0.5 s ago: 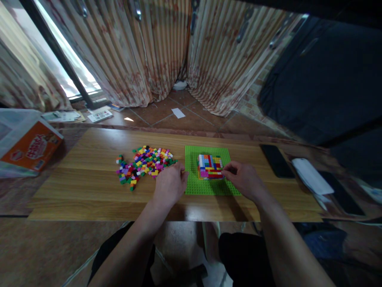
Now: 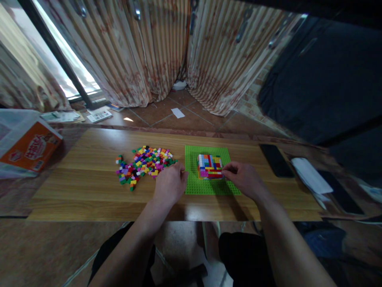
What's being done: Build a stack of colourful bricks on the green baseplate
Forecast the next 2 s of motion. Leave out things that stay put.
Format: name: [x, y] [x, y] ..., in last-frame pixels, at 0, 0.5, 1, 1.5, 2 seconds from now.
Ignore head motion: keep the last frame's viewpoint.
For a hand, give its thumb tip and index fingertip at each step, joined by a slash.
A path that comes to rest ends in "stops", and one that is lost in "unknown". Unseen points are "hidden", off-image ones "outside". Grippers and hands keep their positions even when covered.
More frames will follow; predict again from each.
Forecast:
small toy brick: [223, 170] [222, 171] [223, 168] [217, 162] [215, 158]
left hand: [184, 172]/[183, 175] [185, 173]/[185, 176] [195, 176]/[197, 172] [195, 180]/[200, 158] [198, 179]/[201, 157]
right hand: [223, 172]/[221, 174] [223, 172]/[222, 174] [225, 167]/[224, 170] [218, 160]/[219, 154] [214, 160]/[213, 154]

